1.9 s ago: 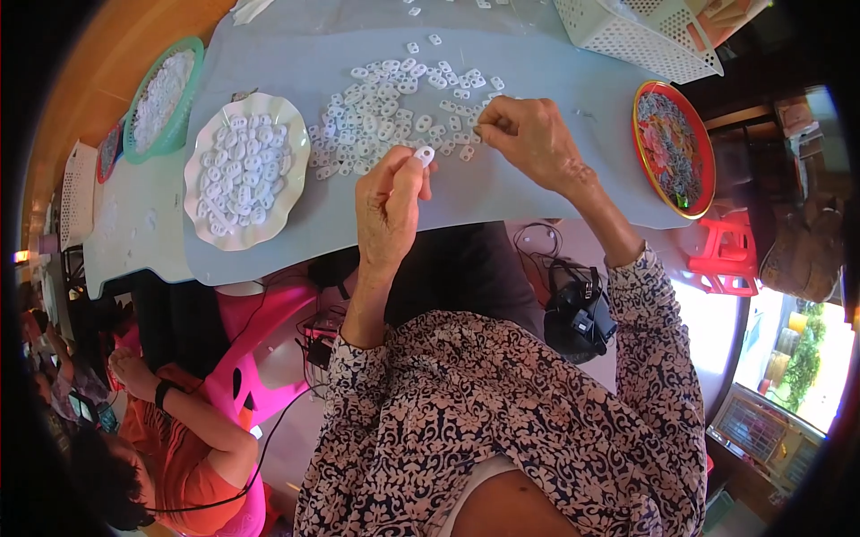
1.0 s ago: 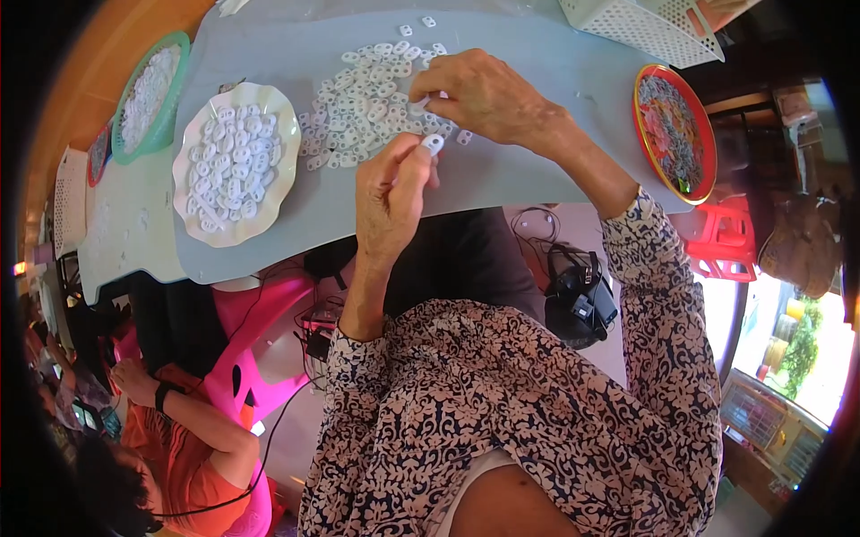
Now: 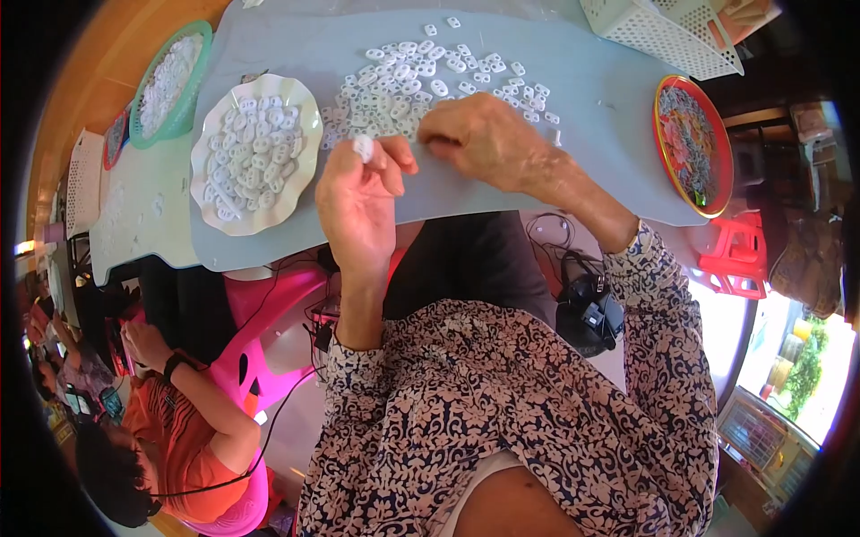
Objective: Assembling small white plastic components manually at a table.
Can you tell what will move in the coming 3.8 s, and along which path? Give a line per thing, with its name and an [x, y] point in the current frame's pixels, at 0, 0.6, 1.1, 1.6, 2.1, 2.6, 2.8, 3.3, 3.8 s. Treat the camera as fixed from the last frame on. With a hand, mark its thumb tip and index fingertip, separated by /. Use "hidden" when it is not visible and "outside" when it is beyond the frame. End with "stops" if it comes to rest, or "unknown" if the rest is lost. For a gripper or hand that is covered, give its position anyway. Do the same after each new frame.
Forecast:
white oval plastic piece: [363, 146] [372, 155] [346, 164] [398, 131] [402, 134] stops
left hand: [347, 152]/[381, 160] [362, 158]/[382, 177] [328, 170]/[361, 183] [389, 138]/[413, 153] [394, 139]/[415, 154] [399, 138]/[419, 151] [399, 138]/[420, 148] [403, 141]/[417, 160] [396, 144]/[415, 151]
right hand: [436, 143]/[428, 133] [428, 126]/[420, 120] [390, 152]/[379, 141] [464, 60]/[458, 56] [434, 93]/[430, 86] [437, 92]/[442, 87] [442, 89]/[447, 85] [468, 89]/[466, 86] [474, 79]/[474, 76]

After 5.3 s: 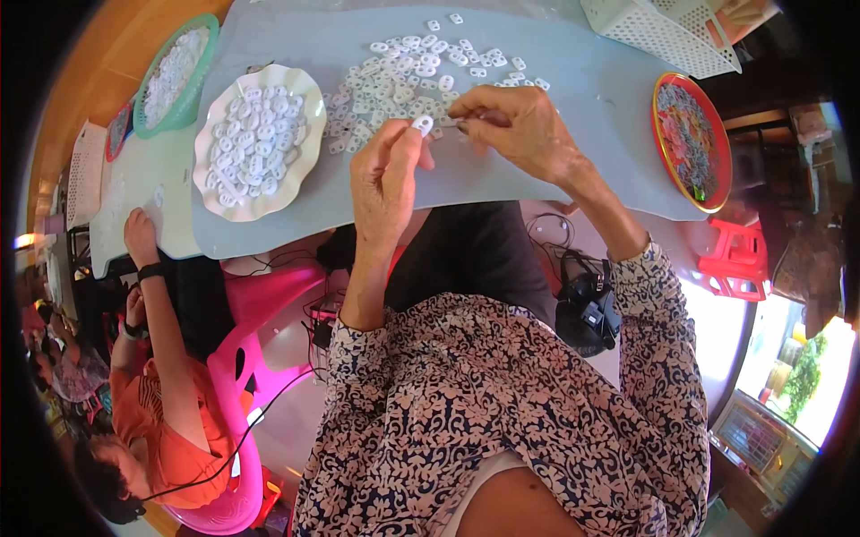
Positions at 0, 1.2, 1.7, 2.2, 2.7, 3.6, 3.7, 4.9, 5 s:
white oval plastic piece: [422, 125] [439, 131] [434, 134] [432, 135] [430, 134] [421, 127] [424, 127] [429, 143] [409, 137]
left hand: [413, 129]/[429, 138] [429, 141]/[435, 156] [424, 140]/[433, 154] [422, 140]/[431, 154] [422, 137]/[431, 151] [418, 130]/[428, 135] [421, 129]/[430, 133] [419, 145]/[428, 139] [403, 138]/[418, 132]
right hand: [473, 126]/[459, 116] [453, 58]/[431, 50] [470, 16]/[452, 10] [449, 21]/[432, 24] [420, 35]/[403, 36] [438, 127]/[432, 123] [441, 127]/[436, 124] [459, 99]/[454, 98] [455, 101]/[446, 106]

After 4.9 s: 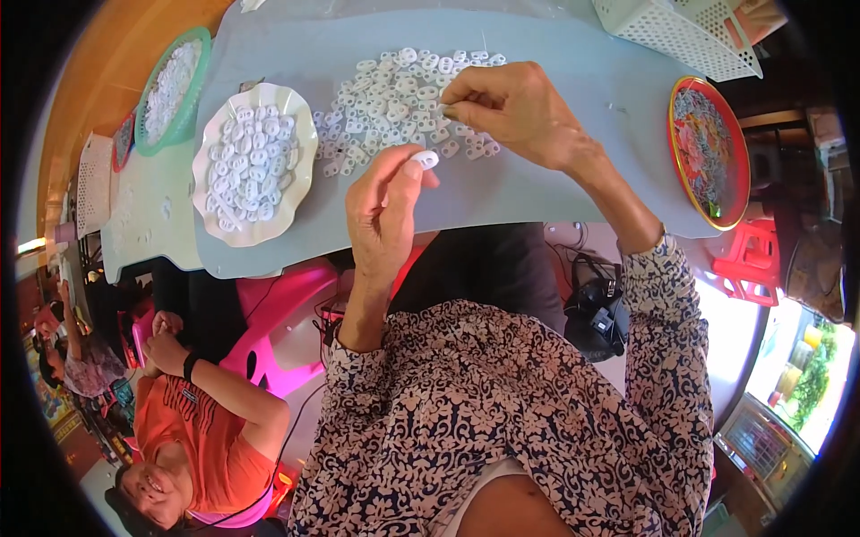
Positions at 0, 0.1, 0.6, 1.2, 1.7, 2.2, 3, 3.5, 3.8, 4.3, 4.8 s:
white oval plastic piece: [425, 160] [402, 156] [404, 148] [407, 133] hidden hidden hidden hidden hidden hidden hidden
small white two-hole plastic plate: hidden hidden [433, 137] [442, 136] [457, 129] [453, 137] [453, 160] [452, 151] [459, 164] [448, 142] [376, 170]
left hand: [414, 163]/[424, 154] [395, 158]/[413, 149] [385, 153]/[413, 141] [400, 139]/[397, 132] [406, 141]/[400, 132] [449, 141]/[448, 144] [440, 153]/[465, 168] [446, 158]/[454, 157] [457, 170]/[460, 170] [443, 149]/[452, 144] [367, 175]/[383, 162]
right hand: [457, 109]/[451, 108] [451, 114]/[443, 118] [449, 144]/[442, 131] [466, 142]/[460, 128] [473, 142]/[469, 123] [472, 146]/[465, 128] [467, 156]/[464, 147] [462, 160]/[460, 144] [482, 138]/[482, 132] [475, 88]/[472, 81] [432, 209]/[415, 187]

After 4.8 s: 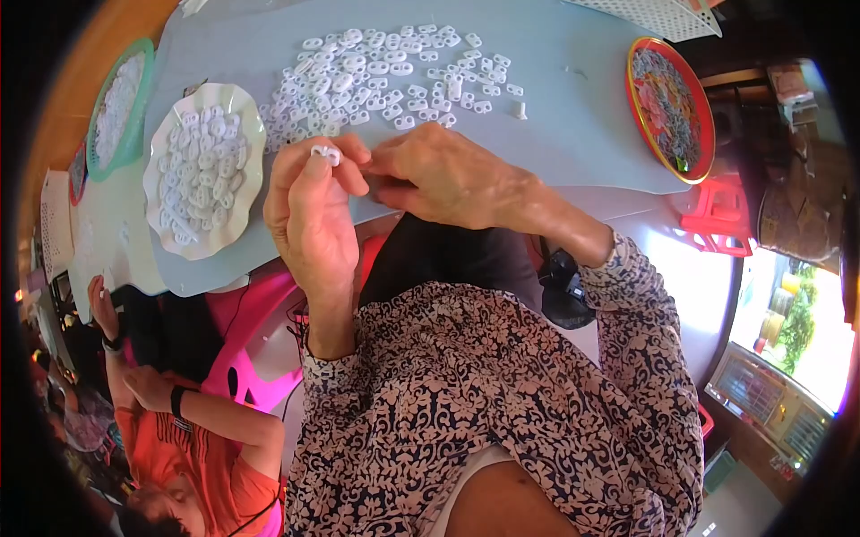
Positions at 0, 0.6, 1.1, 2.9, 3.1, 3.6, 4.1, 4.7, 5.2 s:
small white two-hole plastic plate: [327, 154] [399, 132] [415, 144] [466, 175] [472, 174] [480, 181] [481, 180] [477, 182] hidden
left hand: [318, 160]/[334, 145] [388, 139]/[404, 131] [409, 148]/[421, 143] [464, 182]/[460, 162] [467, 186]/[465, 169] [475, 194]/[472, 174] [475, 194]/[473, 176] [470, 196]/[470, 176] [468, 197]/[469, 178]
right hand: [390, 189]/[371, 169] [452, 45]/[450, 40] [435, 26]/[437, 26] outside outside outside outside outside outside

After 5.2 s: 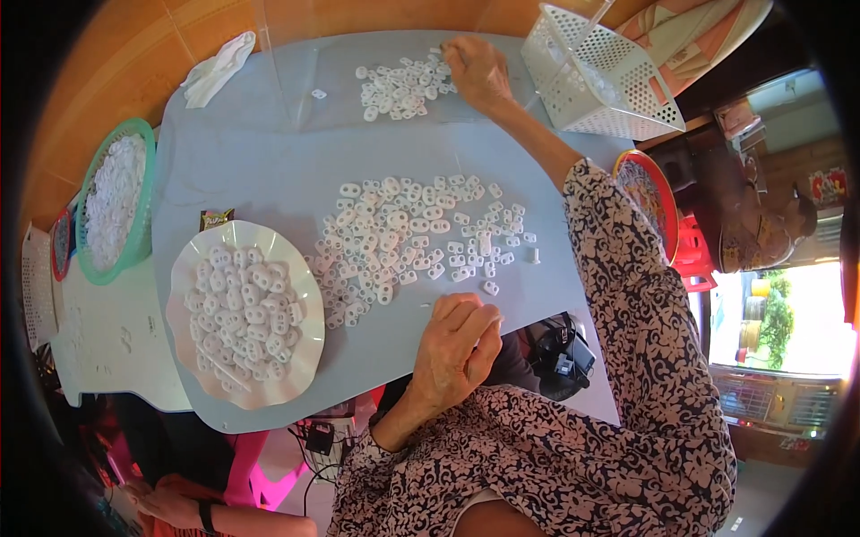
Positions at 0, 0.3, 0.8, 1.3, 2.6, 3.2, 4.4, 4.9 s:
small heap of white plastic pieces: [402, 85] [405, 85] [404, 87] [396, 86] [395, 162] [402, 164] stops
right hand: [443, 48]/[445, 45] [444, 45]/[440, 48] [444, 41]/[440, 44] [391, 38]/[392, 39] [344, 115]/[341, 106] [434, 49]/[431, 47] [414, 46]/[401, 77] [427, 71]/[409, 94]

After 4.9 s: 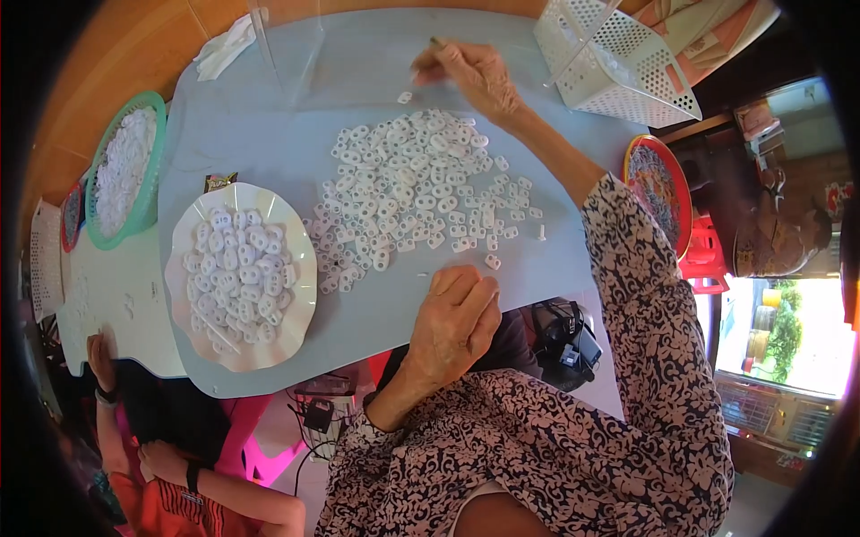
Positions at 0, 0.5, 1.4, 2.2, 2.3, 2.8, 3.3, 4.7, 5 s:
small white two-hole plastic plate: hidden hidden [492, 275] [426, 245] [429, 246] [425, 246] [424, 250] [435, 250] [442, 247]
left hand: [494, 301]/[497, 288] [500, 302]/[501, 291] [485, 285]/[487, 277] [426, 246]/[426, 239] [426, 248]/[425, 241] [422, 249]/[423, 244] [421, 254]/[420, 248] [427, 258]/[428, 252] [440, 252]/[443, 247]
right hand: [438, 42]/[421, 65] [377, 12]/[369, 28] [448, 160]/[430, 159] [487, 205]/[471, 206] [488, 206]/[472, 207] [548, 163]/[546, 156] [536, 157]/[540, 153] [524, 145]/[525, 143] [471, 226]/[461, 219]

